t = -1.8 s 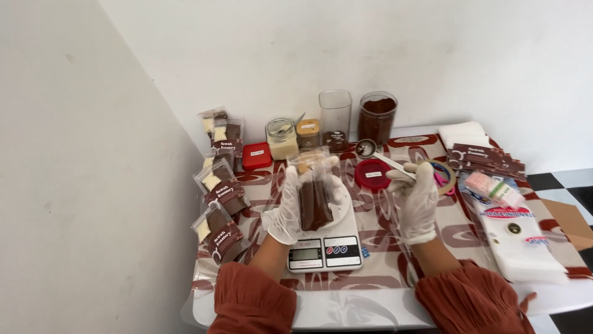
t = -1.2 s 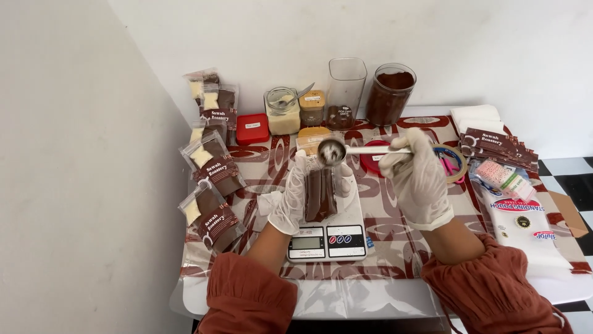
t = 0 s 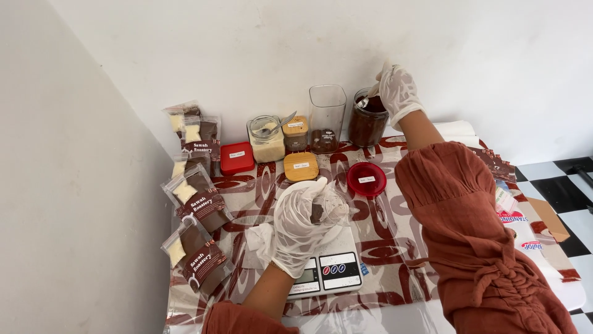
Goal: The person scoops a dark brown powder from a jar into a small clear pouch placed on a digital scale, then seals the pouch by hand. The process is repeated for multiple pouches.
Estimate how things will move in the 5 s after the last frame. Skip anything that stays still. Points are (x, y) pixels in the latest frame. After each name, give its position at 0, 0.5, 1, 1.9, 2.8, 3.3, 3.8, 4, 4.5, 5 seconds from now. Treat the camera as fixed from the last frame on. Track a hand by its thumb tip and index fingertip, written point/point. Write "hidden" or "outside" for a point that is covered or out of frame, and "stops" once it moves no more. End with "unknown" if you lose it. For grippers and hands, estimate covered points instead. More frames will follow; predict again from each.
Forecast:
clear pouch of brown powder: (322, 210) (324, 208) (324, 208) (321, 205) (314, 200) (306, 200) (305, 200) (304, 198) (315, 206) (314, 209)
long-handled metal scoop: (370, 95) (383, 97) (389, 96) (391, 100) (356, 170) (335, 178) (341, 170) (389, 115) (386, 94) (384, 94)
left hand: (342, 207)/(320, 181) (342, 208)/(325, 179) (342, 206)/(323, 177) (337, 205)/(320, 175) (335, 194)/(305, 168) (329, 196)/(287, 169) (323, 192)/(291, 167) (321, 195)/(289, 166) (333, 206)/(303, 174) (334, 206)/(304, 174)
right hand: (390, 62)/(379, 80) (393, 68)/(382, 85) (435, 73)/(412, 82) (442, 84)/(418, 90) (407, 149)/(385, 157) (372, 177)/(368, 186) (401, 147)/(386, 171) (467, 84)/(432, 109) (426, 62)/(411, 78) (409, 71)/(400, 83)

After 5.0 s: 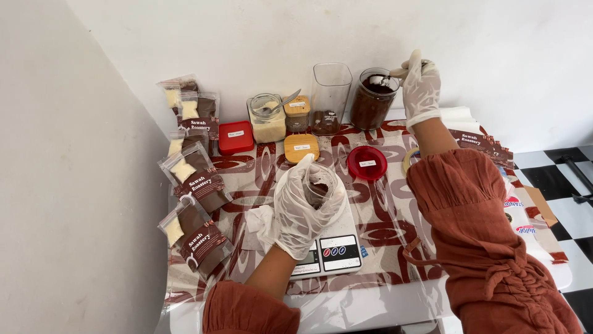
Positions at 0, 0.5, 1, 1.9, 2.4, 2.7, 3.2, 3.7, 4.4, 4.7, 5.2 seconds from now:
long-handled metal scoop: (389, 76) (398, 88) (386, 88) (393, 90) (397, 87) (400, 87) (387, 121) (358, 150) (324, 179) (324, 185) (403, 62)
left hand: (337, 189)/(308, 156) (344, 195)/(314, 159) (337, 187)/(304, 158) (339, 206)/(309, 164) (335, 205)/(307, 166) (333, 205)/(306, 166) (340, 194)/(301, 154) (336, 184)/(302, 151) (323, 177)/(291, 151) (327, 180)/(293, 154) (319, 180)/(304, 149)
right hand: (416, 52)/(406, 65) (432, 89)/(419, 89) (406, 62)/(396, 75) (431, 88)/(418, 89) (435, 89)/(420, 89) (446, 91)/(427, 89) (444, 109)/(428, 114) (407, 118)/(390, 129) (363, 175)/(325, 192) (374, 177)/(337, 201) (461, 31)/(441, 42)

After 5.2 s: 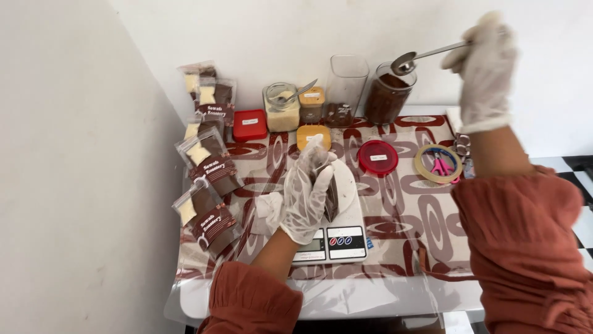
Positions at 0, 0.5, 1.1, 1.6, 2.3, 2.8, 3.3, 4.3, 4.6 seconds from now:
clear pouch of brown powder: (326, 186) (330, 179) (328, 179) (323, 171) (326, 174) (324, 175) stops
long-handled metal scoop: (425, 55) (394, 73) (411, 76) (427, 86) (356, 157) (341, 174) (427, 87) (401, 69) (412, 69)
left hand: (332, 167)/(319, 137) (349, 181)/(321, 141) (349, 181)/(320, 143) (345, 172)/(314, 140) (349, 170)/(314, 140) (341, 171)/(307, 140) stops
right hand: (488, 25)/(466, 35) (409, 47)/(397, 61) (451, 62)/(435, 63) (490, 83)/(474, 84) (379, 167)/(386, 169) (368, 212)/(370, 206) (538, 75)/(488, 78) (430, 32)/(420, 52) (450, 59)/(442, 62)

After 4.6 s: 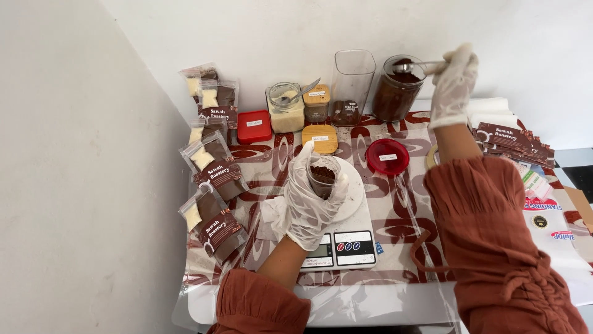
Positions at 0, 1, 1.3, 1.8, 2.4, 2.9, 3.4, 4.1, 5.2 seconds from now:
clear pouch of brown powder: (322, 179) (323, 175) (321, 178) (320, 177) (320, 177) (321, 176) (317, 175) (357, 155) (335, 171)
long-handled metal scoop: (419, 64) (373, 139) (345, 166) (337, 175) (340, 173) (434, 76) (425, 82) stops
left hand: (341, 177)/(306, 145) (342, 171)/(309, 143) (343, 174)/(310, 144) (350, 183)/(304, 141) (340, 174)/(303, 145) (341, 175)/(301, 144) (355, 180)/(302, 146) (350, 180)/(334, 162) (346, 180)/(335, 166)
right hand: (461, 50)/(451, 54) (452, 120)/(422, 130) (372, 163)/(383, 187) (372, 229)/(380, 213) (376, 209)/(357, 210) (496, 67)/(479, 69) (410, 120)/(402, 124) (365, 157)/(365, 154) (337, 212)/(333, 184)

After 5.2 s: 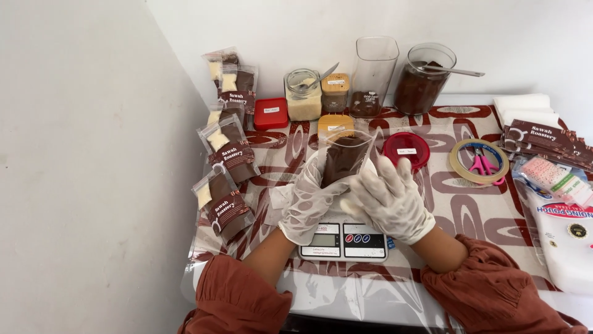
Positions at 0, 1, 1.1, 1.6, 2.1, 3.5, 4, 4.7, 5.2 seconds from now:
clear pouch of brown powder: (345, 160) (356, 146) (357, 147) (359, 156) (335, 165) (352, 154) (351, 162) (333, 150) (336, 150)
left hand: (356, 169)/(346, 155) (326, 206)/(318, 190) (334, 201)/(325, 185) (363, 175)/(351, 159) (345, 174)/(327, 150) (333, 169)/(332, 150) (329, 164)/(327, 151) (312, 158)/(310, 150) (315, 158)/(313, 150)
right hand: (342, 200)/(338, 170) (347, 171)/(350, 158) (350, 175)/(350, 160) (361, 169)/(355, 167) (339, 194)/(329, 172) (336, 181)/(351, 155) (364, 207)/(369, 213) (390, 174)/(381, 172) (387, 155)/(378, 152)

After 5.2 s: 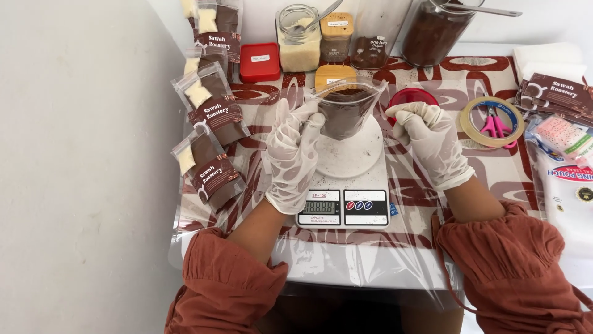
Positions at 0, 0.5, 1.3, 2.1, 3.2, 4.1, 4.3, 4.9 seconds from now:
clear pouch of brown powder: (346, 109) (345, 112) (346, 112) (349, 112) (334, 138) (353, 121) (354, 115) (355, 114)
left hand: (320, 119)/(317, 110) (319, 120)/(315, 108) (323, 123)/(321, 112) (334, 122)/(328, 101) (362, 147)/(320, 96) (375, 138)/(345, 95) (365, 138)/(328, 100) (377, 141)/(330, 92)
right hand: (399, 116)/(388, 112) (411, 108)/(401, 103) (407, 122)/(394, 121) (370, 133)/(376, 110) (356, 156)/(357, 152) (358, 140)/(363, 129) stops

